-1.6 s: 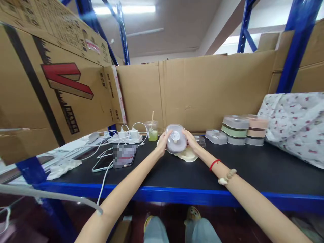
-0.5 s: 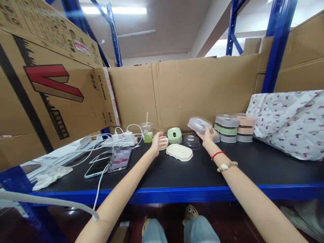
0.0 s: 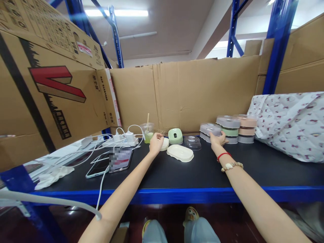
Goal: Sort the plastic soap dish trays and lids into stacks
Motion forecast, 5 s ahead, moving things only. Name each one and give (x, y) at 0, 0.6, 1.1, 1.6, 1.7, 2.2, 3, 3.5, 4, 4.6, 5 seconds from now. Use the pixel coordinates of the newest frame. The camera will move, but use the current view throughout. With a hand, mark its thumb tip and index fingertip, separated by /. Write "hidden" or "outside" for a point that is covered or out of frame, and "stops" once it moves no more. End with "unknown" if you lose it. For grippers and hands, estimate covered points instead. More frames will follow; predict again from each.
green soap dish tray: (176, 136) (174, 135) (178, 135) (172, 133) (172, 134) (168, 139) (174, 139) (169, 141) (167, 138) (170, 139) (170, 139)
cream soap dish base: (164, 144) (162, 144) (163, 148) (168, 145) (168, 146) (170, 149) (173, 153) (171, 154) (169, 148) hidden hidden
clear plastic lid: (193, 141) (193, 141) (193, 141) (193, 141) (193, 141) (193, 141) (193, 141) (193, 141) (194, 134) (170, 134) (170, 134)
left hand: (162, 138)/(162, 137) (157, 148)/(156, 145) (158, 144)/(156, 143) (161, 140)/(161, 135) (160, 138)/(161, 135) (163, 136)/(165, 135) (169, 136)/(170, 136) (164, 135)/(167, 134) (160, 135)/(165, 134) (165, 133)/(170, 134) (166, 135)/(168, 134)
right hand: (210, 132)/(221, 128) (178, 145)/(174, 138) (180, 143)/(176, 143) (175, 140)/(170, 138) (173, 142)/(168, 140) (168, 146)/(164, 147) (176, 134)/(176, 132) (184, 139)/(185, 132) (186, 136)/(191, 130) (170, 144)/(170, 133) (169, 148)/(169, 133)

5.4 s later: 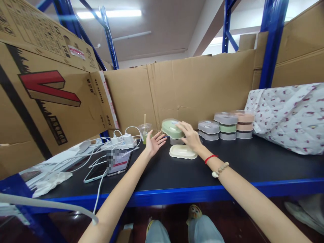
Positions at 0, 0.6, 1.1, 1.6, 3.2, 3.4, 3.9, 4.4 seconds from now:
green soap dish tray: (173, 130) (210, 120) stops
cream soap dish base: (183, 152) (183, 152) (183, 153) (173, 152) (166, 155) (167, 155) hidden hidden
lavender soap dish tray: (176, 141) (176, 141) (176, 138) (177, 139) (166, 145) (165, 143) (169, 143) (169, 142)
clear plastic lid: (173, 126) (210, 116) stops
left hand: (153, 130)/(161, 131) (157, 134)/(163, 135) (170, 152)/(174, 148) (162, 151)/(162, 150) (159, 137)/(160, 141) (160, 138)/(160, 136) (168, 134)/(167, 133) (169, 135)/(168, 132)
right hand: (184, 136)/(174, 125) (205, 125)/(212, 115) (181, 139)/(179, 133) (176, 146)/(173, 143) (168, 154)/(167, 149) (167, 145)/(167, 138) (171, 133)/(172, 137) (173, 131)/(172, 136)

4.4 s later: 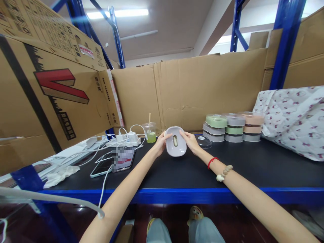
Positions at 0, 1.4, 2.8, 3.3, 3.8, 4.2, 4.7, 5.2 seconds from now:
lavender soap dish tray: (176, 141) (176, 142) hidden (176, 147) (177, 146) (174, 143) (180, 138) (197, 137)
clear plastic lid: (204, 142) (204, 142) (198, 140) (177, 140) (176, 141) (173, 138) (180, 134) (197, 132)
right hand: (178, 131)/(177, 136) (175, 131)/(176, 132) (190, 146)/(194, 137) (175, 141)/(175, 137) (173, 144)/(173, 139) (175, 139)/(179, 133) (186, 133)/(185, 133) (196, 137)/(204, 131)

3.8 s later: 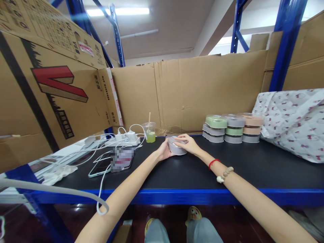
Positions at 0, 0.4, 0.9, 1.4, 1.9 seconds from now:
lavender soap dish tray: (177, 146) (174, 143) (179, 138) (197, 137) (198, 137)
clear plastic lid: (176, 141) (173, 138) (180, 134) (197, 132) (199, 132)
left hand: (169, 138)/(178, 139) (170, 137)/(175, 138) (170, 135)/(172, 138) (170, 139)/(172, 138) (197, 170)/(198, 173)
right hand: (173, 144)/(173, 139) (175, 139)/(178, 134) (186, 134)/(185, 133) (195, 138)/(204, 132) (188, 144)/(186, 141)

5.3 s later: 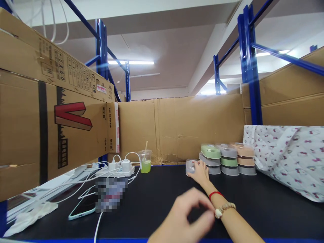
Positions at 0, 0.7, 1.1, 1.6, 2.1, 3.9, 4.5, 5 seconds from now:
lavender soap dish tray: (193, 169) (175, 180) (176, 181) (171, 178) (171, 178) (174, 168) (174, 170) (178, 166)
clear plastic lid: (193, 163) (174, 173) (179, 164) (186, 174) (192, 180) stops
right hand: (190, 173)/(191, 163) (171, 182)/(171, 167) (176, 167)/(179, 159) (184, 180)/(185, 170) (168, 191)/(167, 180) (170, 173)/(175, 158) (173, 170)/(175, 160) (176, 165)/(179, 159)

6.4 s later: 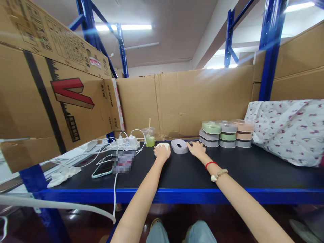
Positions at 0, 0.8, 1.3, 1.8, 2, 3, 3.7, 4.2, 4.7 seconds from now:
green soap dish tray: (211, 128) (211, 128) (211, 129) (203, 130) (185, 133) (173, 139) (171, 139) stops
cream soap dish base: (164, 147) (156, 149) stops
clear plastic lid: (211, 124) (211, 124) (211, 125) (204, 126) (186, 129) (187, 132) (188, 144) stops
left hand: (169, 148)/(166, 146) (173, 146)/(172, 144) (171, 146)/(170, 144) (169, 146)/(162, 145) (173, 136)/(173, 138) (165, 134)/(173, 132) (165, 134)/(169, 132) (163, 135)/(169, 133) (162, 136)/(166, 135)
right hand: (186, 143)/(187, 145) (207, 132)/(221, 128) (213, 129)/(212, 131) (214, 132)/(207, 132) (196, 133)/(192, 135) (182, 136)/(188, 130) (183, 137)/(185, 132) (182, 140)/(184, 132) (184, 151)/(186, 145)

